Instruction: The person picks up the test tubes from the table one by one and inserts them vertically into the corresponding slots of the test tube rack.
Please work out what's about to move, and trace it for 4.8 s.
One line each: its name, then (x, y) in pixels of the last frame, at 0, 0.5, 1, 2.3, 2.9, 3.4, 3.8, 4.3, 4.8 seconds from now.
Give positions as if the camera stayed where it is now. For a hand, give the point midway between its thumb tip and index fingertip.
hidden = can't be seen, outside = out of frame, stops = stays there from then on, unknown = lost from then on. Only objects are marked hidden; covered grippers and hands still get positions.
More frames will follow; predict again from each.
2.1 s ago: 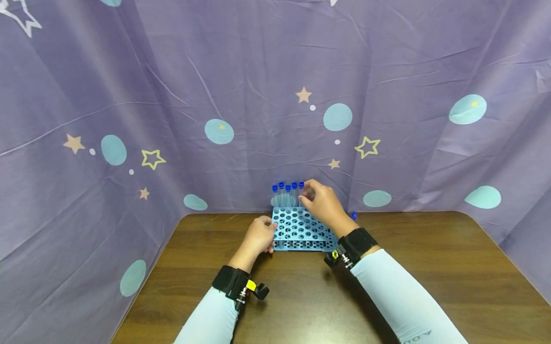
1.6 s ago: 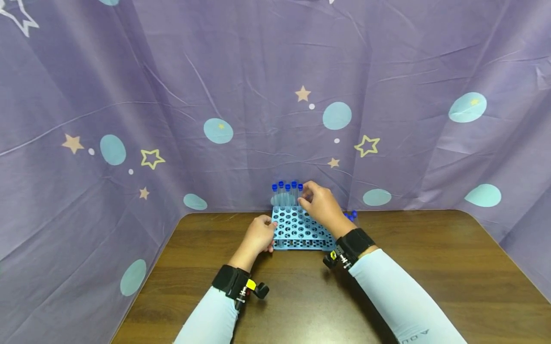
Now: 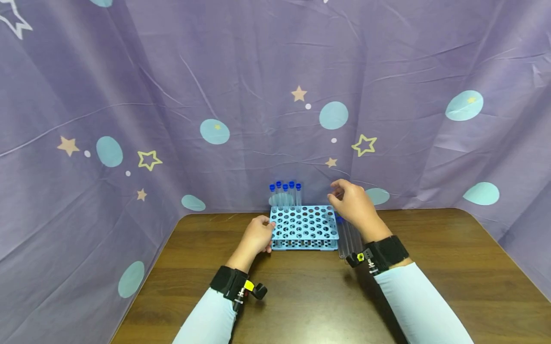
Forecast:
clear test tube with blue cap: (356, 237) (356, 237) (356, 237) (364, 236) stops
right hand: (324, 192) (345, 199) (352, 210) (353, 223) stops

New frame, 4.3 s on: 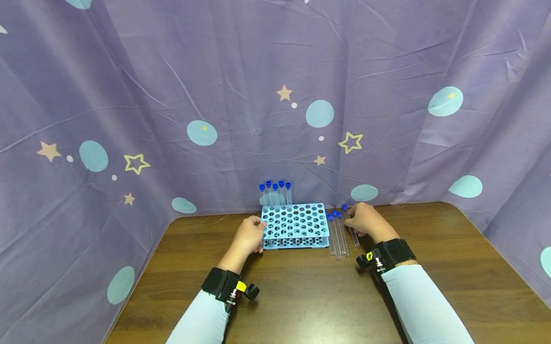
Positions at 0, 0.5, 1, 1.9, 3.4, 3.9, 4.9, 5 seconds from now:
clear test tube with blue cap: (351, 227) (351, 227) (351, 227) (351, 222) (351, 206) (351, 203) (353, 196) (353, 196)
right hand: (342, 218) (342, 219) (342, 218) (343, 212) (345, 197) (347, 198) (350, 193) (350, 193)

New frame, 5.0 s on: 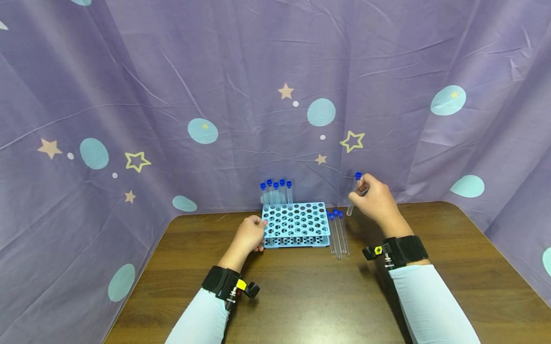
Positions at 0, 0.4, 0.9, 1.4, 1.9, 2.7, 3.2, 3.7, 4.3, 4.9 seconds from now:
clear test tube with blue cap: (354, 195) (354, 193) (349, 190) (338, 188) (322, 187) (298, 189) (295, 193) stops
right hand: (351, 192) (351, 190) (345, 186) (334, 185) (317, 182) (294, 185) (290, 193) (289, 197) (290, 198) (297, 196)

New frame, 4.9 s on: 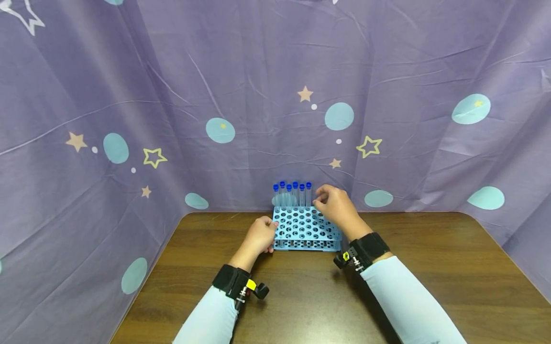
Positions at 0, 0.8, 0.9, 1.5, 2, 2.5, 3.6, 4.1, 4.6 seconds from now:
right hand: (309, 199) (339, 195) (340, 197) (348, 213) (350, 222) (350, 225) stops

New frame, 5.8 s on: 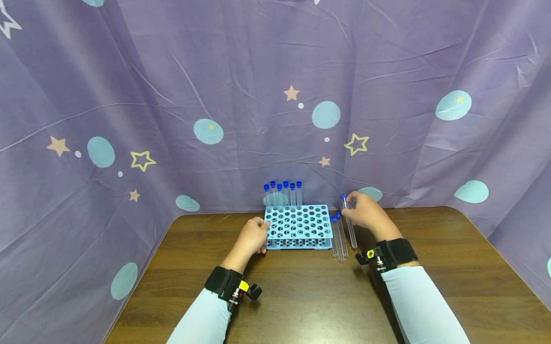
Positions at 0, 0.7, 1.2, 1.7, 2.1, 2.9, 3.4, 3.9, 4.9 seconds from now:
clear test tube with blue cap: (349, 223) (346, 211) (347, 205) (347, 203) (347, 203) (334, 193) (316, 192) (307, 193) (305, 199)
right hand: (340, 207) (342, 200) (344, 196) (346, 194) (346, 194) (332, 185) (313, 182) (302, 186) (299, 195)

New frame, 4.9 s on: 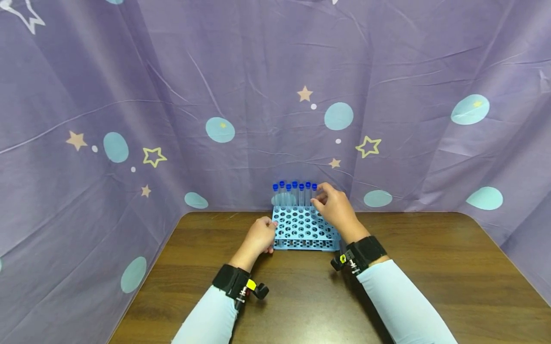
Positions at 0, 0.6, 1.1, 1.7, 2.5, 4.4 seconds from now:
right hand: (307, 196) (308, 198) (312, 199) (335, 202) (346, 221) (345, 226)

